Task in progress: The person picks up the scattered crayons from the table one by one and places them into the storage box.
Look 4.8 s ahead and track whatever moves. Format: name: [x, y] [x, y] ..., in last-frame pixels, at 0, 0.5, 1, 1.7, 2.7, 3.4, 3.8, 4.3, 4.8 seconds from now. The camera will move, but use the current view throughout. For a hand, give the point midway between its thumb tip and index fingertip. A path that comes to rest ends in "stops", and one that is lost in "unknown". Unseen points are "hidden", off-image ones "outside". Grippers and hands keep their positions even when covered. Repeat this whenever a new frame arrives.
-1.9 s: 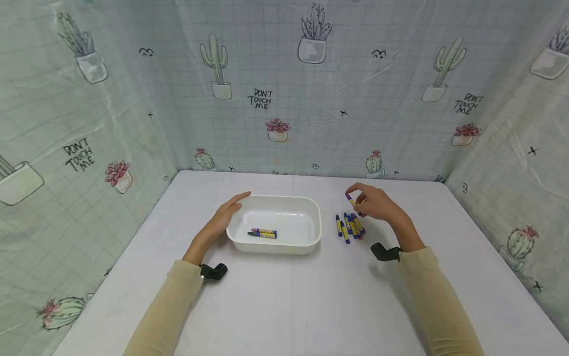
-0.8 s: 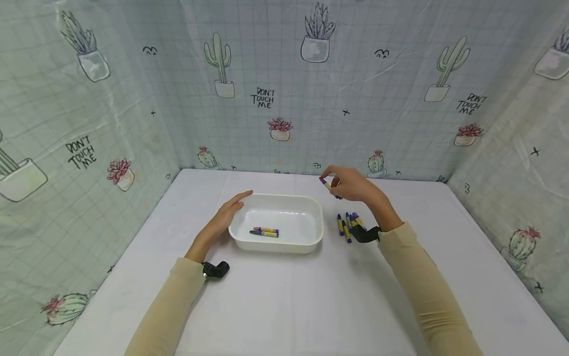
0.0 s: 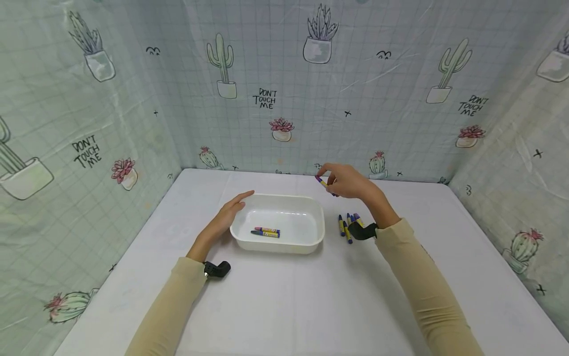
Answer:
purple crayon with yellow wrapper: [326, 185] [321, 185] [305, 184] [279, 202] [269, 222] stops
right hand: [320, 183] [315, 183] [299, 183] [272, 203] [263, 222] [264, 223] [272, 214] [300, 207] [336, 209]

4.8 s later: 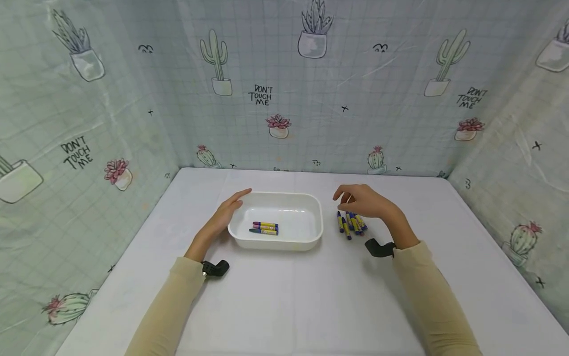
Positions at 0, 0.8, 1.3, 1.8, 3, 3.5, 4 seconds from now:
right hand: [335, 206] [359, 211] [357, 213] [358, 214] [363, 216] stops

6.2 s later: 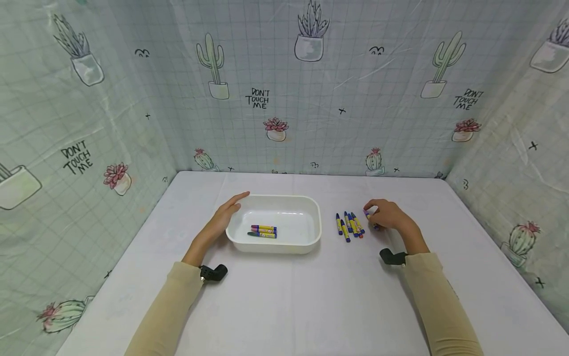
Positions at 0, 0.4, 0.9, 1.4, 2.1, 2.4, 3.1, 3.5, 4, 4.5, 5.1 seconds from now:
pink-violet crayon with yellow wrapper: [369, 218] [369, 218] [368, 219] [369, 217] [369, 211] [368, 209] [363, 204] [356, 199] [339, 193] [313, 189] [295, 183]
right hand: [366, 216] [366, 216] [364, 217] [365, 215] [362, 208] [363, 205] [356, 200] [350, 193] [331, 187] [304, 183] [285, 177]

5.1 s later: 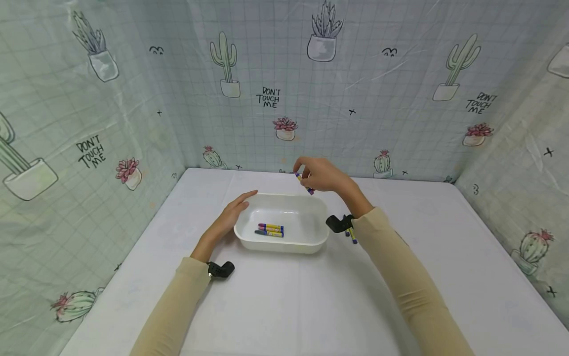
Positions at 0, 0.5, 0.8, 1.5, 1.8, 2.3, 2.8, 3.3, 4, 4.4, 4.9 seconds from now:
pink-violet crayon with yellow wrapper: [305, 184] [297, 184] [294, 187] [292, 196] [291, 196] [290, 200] [289, 203] [282, 207] [274, 215] [274, 216] [275, 221]
right hand: [295, 177] [287, 179] [284, 181] [282, 189] [281, 190] [280, 194] [278, 198] [271, 204] [263, 214] [264, 217] [264, 219]

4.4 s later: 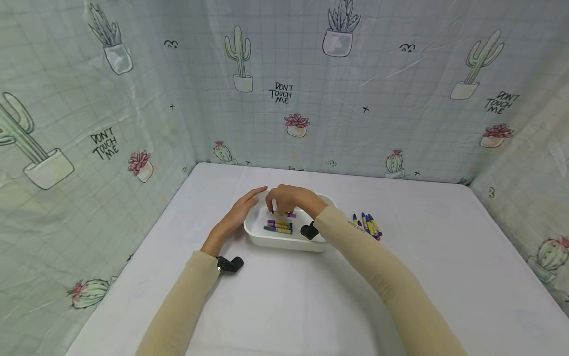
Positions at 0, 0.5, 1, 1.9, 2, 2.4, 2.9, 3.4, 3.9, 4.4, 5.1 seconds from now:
right hand: [273, 213] [273, 215] [274, 217] [288, 211] [292, 211] [316, 205] [342, 202] [362, 207] [371, 214] [376, 220] [375, 220]

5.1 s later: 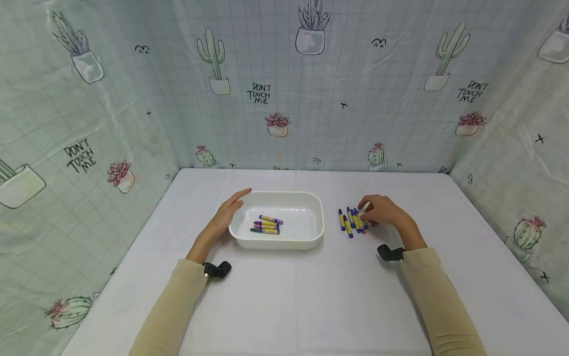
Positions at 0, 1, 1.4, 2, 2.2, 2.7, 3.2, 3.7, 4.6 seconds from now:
gray crayon with yellow wrapper: [362, 220] [363, 220] [364, 220] [365, 220] [364, 221] [364, 220] [364, 220] [365, 219] [361, 205]
right hand: [359, 214] [358, 215] [358, 215] [359, 215] [359, 215] [359, 215] [359, 216] [358, 215] [356, 202]

